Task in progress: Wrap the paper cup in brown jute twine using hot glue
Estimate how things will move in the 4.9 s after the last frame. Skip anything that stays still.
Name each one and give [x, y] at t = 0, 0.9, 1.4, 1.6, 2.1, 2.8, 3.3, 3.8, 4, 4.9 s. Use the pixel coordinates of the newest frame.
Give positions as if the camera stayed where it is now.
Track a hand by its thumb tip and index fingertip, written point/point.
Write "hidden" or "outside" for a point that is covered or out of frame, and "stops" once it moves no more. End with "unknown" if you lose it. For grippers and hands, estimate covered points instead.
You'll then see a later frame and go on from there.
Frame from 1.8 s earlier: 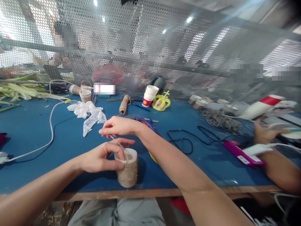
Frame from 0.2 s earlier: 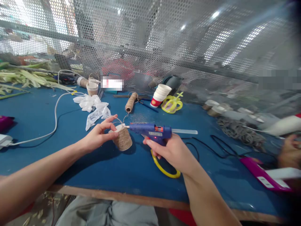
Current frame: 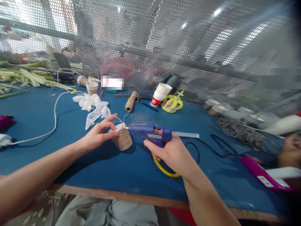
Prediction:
blue hot glue gun: [153, 133] [153, 137] [152, 137] [154, 136] [151, 139] [154, 135] stops
right hand: [145, 140]/[151, 148] [146, 142]/[145, 144] [146, 143]/[146, 148] [146, 142]/[147, 146] [146, 143]/[143, 148] [147, 141]/[152, 149] [147, 143]/[153, 151] [147, 143]/[152, 151] [147, 142]/[153, 151] [147, 142]/[151, 150]

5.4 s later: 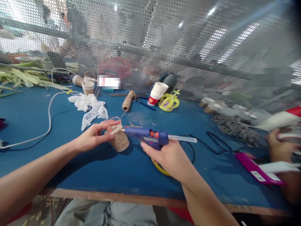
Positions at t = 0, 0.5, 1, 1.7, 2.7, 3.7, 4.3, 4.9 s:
blue hot glue gun: [148, 136] [144, 141] [149, 131] [150, 132] [150, 131] [149, 136] [151, 131] [151, 117]
right hand: [142, 143]/[145, 150] [139, 146]/[137, 149] [143, 139]/[148, 146] [142, 140]/[149, 147] [143, 140]/[148, 147] [141, 144]/[146, 151] [143, 139]/[147, 144] [148, 117]/[148, 123]

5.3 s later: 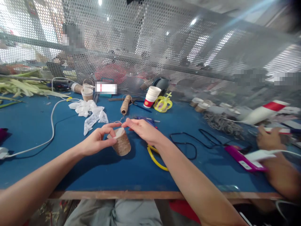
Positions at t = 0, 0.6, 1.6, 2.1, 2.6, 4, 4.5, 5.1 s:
twine-wrapped paper cup: [121, 142] [122, 145] [122, 154] [120, 156] [122, 156] [118, 152] [119, 150] [121, 144]
left hand: [118, 140]/[114, 142] [118, 139]/[115, 141] [114, 143]/[113, 145] [113, 142]/[114, 143] [119, 153]/[117, 147] [122, 148]/[119, 149] [120, 145]/[118, 147] [120, 138]/[117, 139]
right hand: [125, 120]/[122, 128] [126, 126]/[128, 128] [130, 136]/[134, 139] [131, 142]/[138, 142] [128, 146]/[136, 146] [127, 148]/[130, 152] [126, 142]/[124, 139] [150, 129]/[150, 128]

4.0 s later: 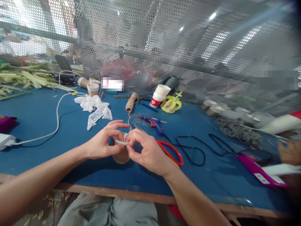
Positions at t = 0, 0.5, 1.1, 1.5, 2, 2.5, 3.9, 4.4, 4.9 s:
twine-wrapped paper cup: [121, 149] [121, 147] [124, 141] [123, 143] [124, 137] stops
blue hot glue gun: [154, 124] [154, 124] [152, 122] [165, 115] [152, 137] [151, 138] [152, 139] [152, 139] [153, 137]
left hand: [125, 146]/[121, 147] [123, 143]/[121, 145] [123, 136]/[120, 136] [120, 140]/[115, 141] [121, 134]/[117, 137] [121, 134]/[117, 137] [121, 136]/[116, 138] stops
right hand: [130, 146]/[133, 151] [130, 141]/[128, 137] [155, 129]/[155, 127] [154, 122]/[154, 124] [146, 143]/[149, 151] [145, 144]/[145, 147] [147, 142]/[146, 148] [146, 144]/[144, 148] [148, 143]/[151, 152]

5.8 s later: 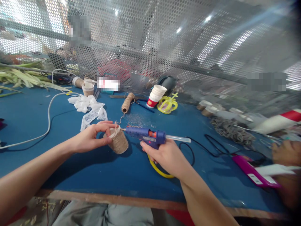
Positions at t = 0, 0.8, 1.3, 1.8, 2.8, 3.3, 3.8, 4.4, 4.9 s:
blue hot glue gun: [147, 136] [148, 136] [148, 140] [148, 138] [146, 143] [148, 134] [148, 138] [154, 124] [148, 120]
right hand: [142, 142]/[147, 153] [143, 143]/[148, 155] [141, 146]/[148, 156] [142, 146]/[148, 157] [139, 149]/[144, 159] [142, 142]/[147, 151] [141, 145]/[146, 154] [147, 129]/[149, 134] [148, 119]/[153, 128]

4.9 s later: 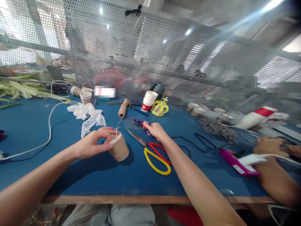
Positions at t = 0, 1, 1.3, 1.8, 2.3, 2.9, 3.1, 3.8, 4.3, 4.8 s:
twine-wrapped paper cup: [119, 147] [120, 150] [120, 154] [121, 158] [120, 161] [120, 157] [120, 156] [119, 150] [119, 143] [118, 143]
left hand: [114, 145]/[108, 148] [114, 145]/[110, 147] [114, 147]/[110, 149] [112, 149]/[110, 153] [110, 150]/[107, 154] [110, 145]/[109, 149] [111, 152]/[110, 147] [119, 145]/[116, 130] [118, 138]/[123, 134] [118, 138]/[123, 134]
right hand: [143, 122]/[149, 130] [126, 133]/[129, 136] [126, 134]/[130, 138] [126, 137]/[131, 142] [127, 138]/[133, 142] [128, 139]/[135, 141] [128, 138]/[135, 141] [128, 135]/[134, 139] [130, 136]/[135, 139] [128, 137]/[133, 140]

